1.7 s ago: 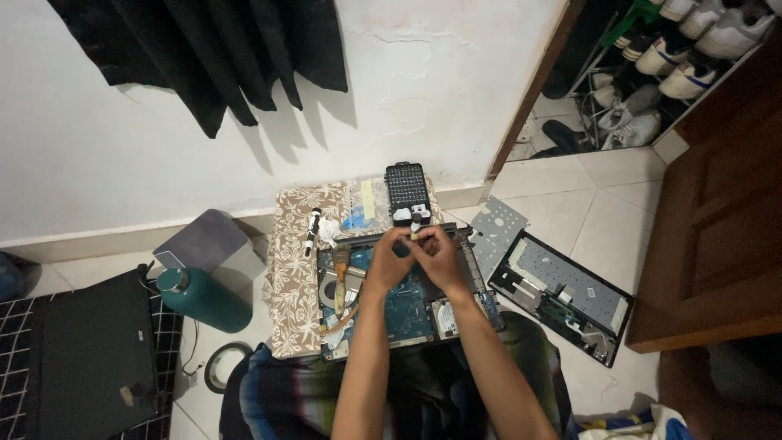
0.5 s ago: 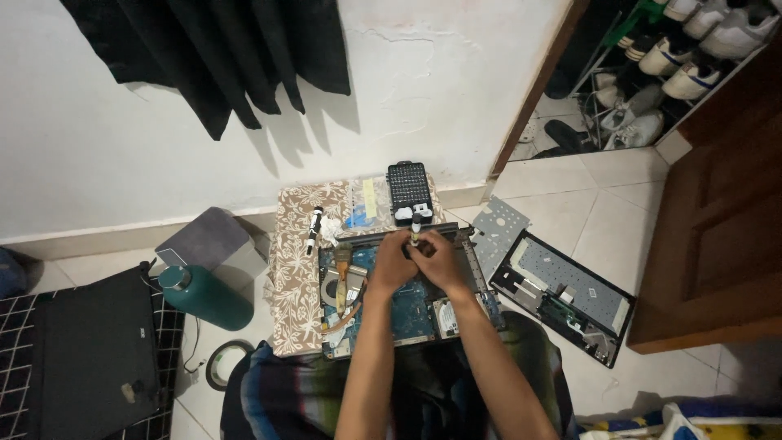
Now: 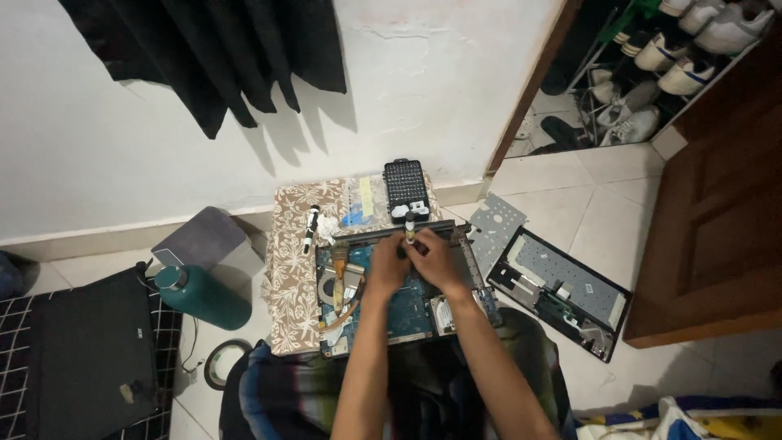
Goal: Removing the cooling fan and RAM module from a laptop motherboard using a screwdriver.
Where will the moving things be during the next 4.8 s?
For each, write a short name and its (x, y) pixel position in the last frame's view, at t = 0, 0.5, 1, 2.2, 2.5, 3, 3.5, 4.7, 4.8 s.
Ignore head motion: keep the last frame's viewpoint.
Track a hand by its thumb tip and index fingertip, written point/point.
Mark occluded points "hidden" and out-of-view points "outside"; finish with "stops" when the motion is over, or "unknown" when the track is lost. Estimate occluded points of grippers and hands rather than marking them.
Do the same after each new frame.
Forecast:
black and silver screwdriver with yellow band: (409, 233) (404, 230) (402, 231) (420, 240) stops
left hand: (411, 252)/(411, 241) (399, 250)/(407, 237) (407, 261)/(408, 256) (406, 262)/(418, 253) (404, 259)/(418, 253) (420, 260)/(420, 256) stops
right hand: (402, 243)/(406, 243) (401, 243)/(409, 237) (421, 231)/(413, 234) (417, 248)/(422, 248) (415, 249)/(417, 248) (414, 252)/(418, 243) (412, 255)/(425, 247) (415, 252)/(422, 245) (417, 251)/(426, 247)

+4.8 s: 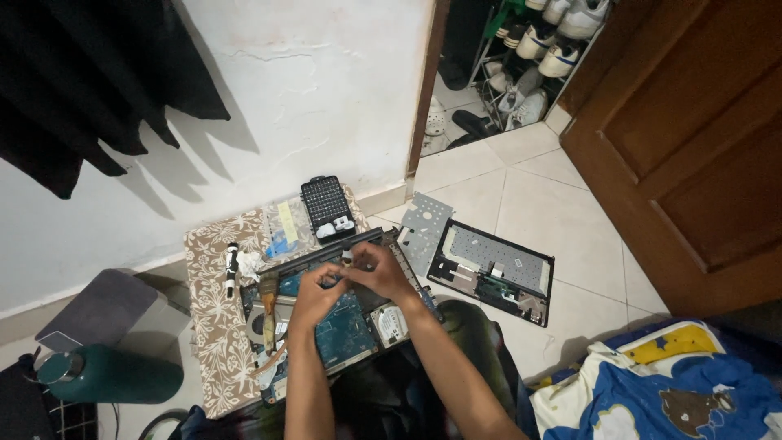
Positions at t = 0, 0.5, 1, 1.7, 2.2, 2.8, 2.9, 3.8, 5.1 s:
black and silver screwdriver with yellow band: (346, 259) (346, 259) (342, 259) (334, 265) (359, 263) (360, 263) (357, 262) (363, 281) (341, 259)
wooden-handled paintbrush: (269, 310) (269, 310) (269, 310) (269, 310) (269, 310) (269, 310) (269, 310) (269, 310) (253, 302)
left hand: (354, 279)/(353, 273) (349, 275)/(353, 270) (350, 276)/(352, 269) (334, 281)/(335, 283) (360, 281)/(358, 284) (359, 276)/(349, 288) (354, 279)/(354, 279) (367, 304)/(364, 294) (247, 318)/(245, 303)
right hand: (343, 271)/(352, 265) (344, 266)/(343, 263) (342, 266)/(344, 264) (342, 274)/(335, 265) (360, 278)/(357, 266) (361, 276)/(360, 269) (362, 271)/(358, 269) (361, 290)/(369, 285) (335, 291)/(336, 287)

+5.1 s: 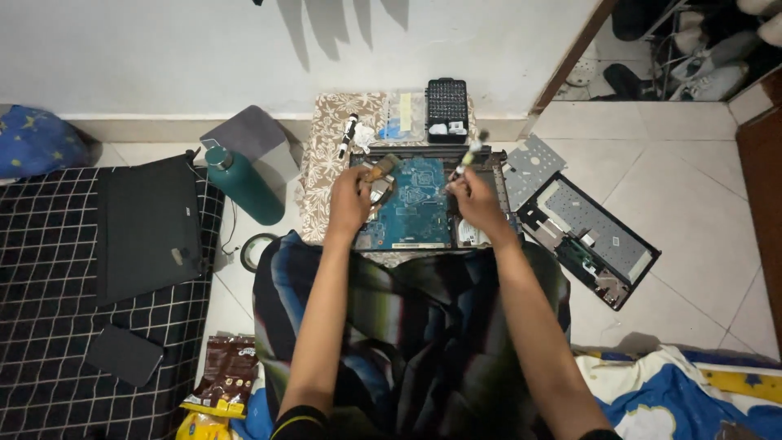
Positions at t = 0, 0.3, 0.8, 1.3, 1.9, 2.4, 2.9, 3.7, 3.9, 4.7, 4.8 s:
black and silver screwdriver with yellow band: (467, 160) (449, 174) (471, 170) stops
wooden-handled paintbrush: (373, 174) (359, 157) (415, 172) (446, 161) (444, 164) (444, 164) (445, 162) (452, 159) (453, 159) (446, 164) (446, 164)
left hand: (365, 185)/(367, 171) (354, 172)/(358, 161) (420, 170)/(422, 166) (398, 165)/(401, 158) (398, 166)/(402, 162) (398, 164)/(402, 160) (397, 164)/(401, 161) (399, 174)/(401, 162) (398, 172)/(401, 161) (376, 158)/(392, 151) (383, 158)/(397, 159)
right hand: (450, 187)/(450, 186) (478, 187)/(475, 187) (417, 177)/(414, 164) (436, 169)/(429, 165) (432, 167)/(425, 166) (437, 169)/(425, 168) (437, 163)/(427, 162) (443, 160)/(436, 161) (442, 160)/(435, 160) (434, 168)/(426, 171) (432, 168)/(426, 165)

